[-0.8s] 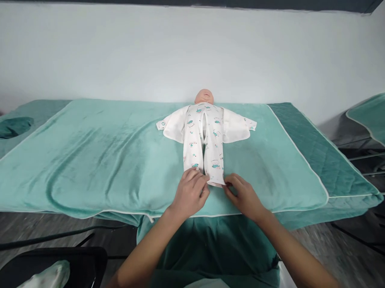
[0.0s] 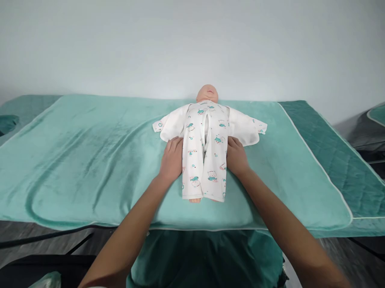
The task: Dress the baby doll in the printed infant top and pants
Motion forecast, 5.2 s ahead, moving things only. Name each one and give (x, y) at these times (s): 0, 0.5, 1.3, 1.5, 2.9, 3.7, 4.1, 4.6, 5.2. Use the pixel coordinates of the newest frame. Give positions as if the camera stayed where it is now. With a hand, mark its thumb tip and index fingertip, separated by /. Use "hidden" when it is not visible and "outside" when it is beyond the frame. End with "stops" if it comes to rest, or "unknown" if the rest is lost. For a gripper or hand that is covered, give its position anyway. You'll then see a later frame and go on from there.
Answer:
white printed infant top: (208, 110) (208, 110) (208, 110) (208, 110) (205, 123) (208, 133) stops
white printed infant pants: (205, 154) (207, 149) (207, 152) (208, 159) (205, 171) stops
left hand: (186, 154)/(189, 143) (198, 146)/(197, 139) (193, 150)/(194, 147) (191, 161)/(193, 162) (169, 120)/(168, 129) (206, 102)/(207, 106) (204, 104)/(205, 105) (208, 102)/(208, 104) (210, 103)/(209, 104)
right hand: (223, 150)/(217, 143) (220, 147)/(217, 147) (216, 157)/(218, 156) (223, 164)/(224, 167) (227, 119)/(229, 125) (216, 106)/(214, 108) (214, 106)/(211, 106) (213, 104)/(209, 103) (212, 108)/(209, 105)

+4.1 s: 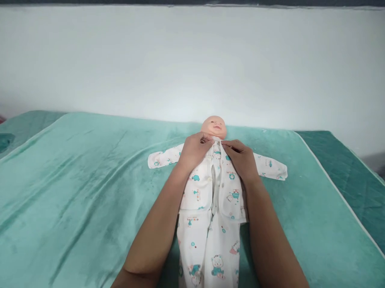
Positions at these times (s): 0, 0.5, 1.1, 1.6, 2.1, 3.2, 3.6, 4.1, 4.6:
left hand: (211, 141)/(212, 143) (216, 140)/(216, 142) (219, 142)/(217, 141) (212, 147)/(216, 143) (210, 145)/(217, 143) (208, 160)/(212, 158) (212, 159)/(218, 145) stops
right hand: (223, 146)/(219, 144) (222, 144)/(217, 142) (220, 148)/(217, 144) (219, 149)/(217, 145) (221, 145)/(218, 150) (220, 171)/(220, 166) (217, 172)/(221, 165) (218, 158)/(215, 149) (216, 155)/(213, 148)

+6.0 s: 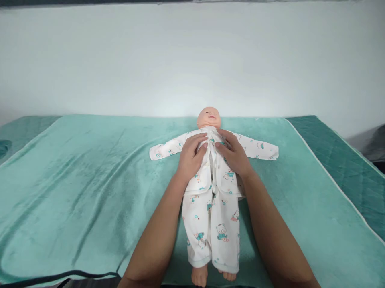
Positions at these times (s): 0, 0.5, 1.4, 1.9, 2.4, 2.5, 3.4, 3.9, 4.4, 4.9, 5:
left hand: (206, 145)/(210, 139) (209, 148)/(207, 151) (209, 146)/(208, 149) (209, 147)/(210, 149) (209, 148)/(211, 152) (210, 148)/(212, 153) (207, 148)/(207, 150) (210, 167)/(209, 169) (215, 167)/(211, 168) (214, 165)/(211, 166) (213, 165)/(211, 166)
right hand: (217, 143)/(217, 133) (216, 153)/(220, 154) (216, 144)/(218, 149) (212, 150)/(213, 148) (210, 156)/(212, 150) (209, 155)/(212, 150) (215, 173)/(220, 175) (219, 173)/(215, 171) (218, 168)/(224, 176) (212, 164)/(217, 172) (212, 164)/(217, 171)

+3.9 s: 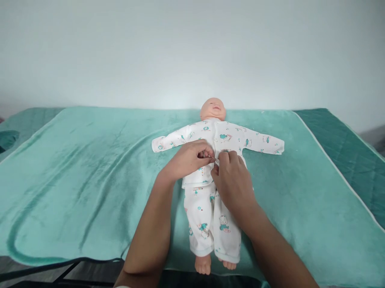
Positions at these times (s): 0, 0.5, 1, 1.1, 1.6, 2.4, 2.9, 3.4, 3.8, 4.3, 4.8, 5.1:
left hand: (212, 159)/(212, 161) (217, 159)/(213, 160) (216, 157)/(213, 158) (216, 156)/(213, 158) (217, 158)/(213, 159) (220, 163)/(214, 161) (211, 164)/(212, 160) (210, 163)/(211, 155) (212, 167)/(214, 160) (213, 158)/(213, 161) (212, 154)/(213, 161) (213, 152)/(212, 159)
right hand: (221, 166)/(217, 164) (220, 161)/(226, 168) (215, 155)/(219, 164) (215, 155)/(220, 163) (215, 154)/(220, 162) (217, 151)/(221, 158) (216, 152)/(220, 160) (213, 155)/(220, 161) (213, 156)/(221, 161) (218, 154)/(223, 162) (223, 150)/(226, 159) (226, 148)/(230, 156)

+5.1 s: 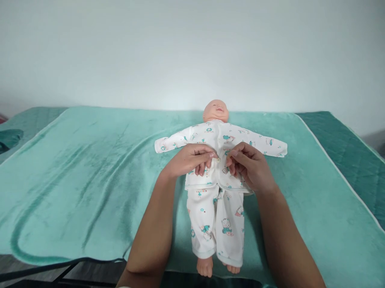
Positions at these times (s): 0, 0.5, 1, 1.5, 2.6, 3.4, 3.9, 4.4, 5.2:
left hand: (217, 154)/(216, 161) (216, 136)/(220, 126) (214, 136)/(221, 125) (214, 136)/(224, 128) (212, 138)/(220, 133) (211, 140)/(220, 135) (174, 153)/(172, 138) unknown
right hand: (231, 150)/(234, 158) (230, 142)/(229, 135) (220, 137)/(216, 128) (220, 134)/(214, 126) (227, 137)/(220, 135) (238, 135)/(233, 130) (267, 153)/(269, 143) (279, 153)/(281, 148) (287, 151)/(288, 145)

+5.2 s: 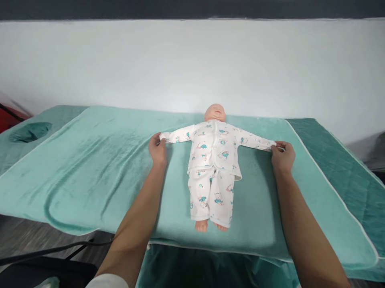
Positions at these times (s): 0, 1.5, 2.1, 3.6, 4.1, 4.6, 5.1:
left hand: (164, 140)/(161, 134) (191, 173)/(191, 168) (192, 171)/(192, 168) (194, 227)/(203, 226) (200, 229)/(199, 218) (199, 228)/(198, 225) (193, 228)/(193, 223)
right hand: (273, 147)/(274, 143) (240, 185)/(239, 176) (238, 178)/(238, 174) (242, 234)/(241, 237) (231, 235)/(230, 225) (214, 228)/(208, 231) (226, 230)/(219, 226)

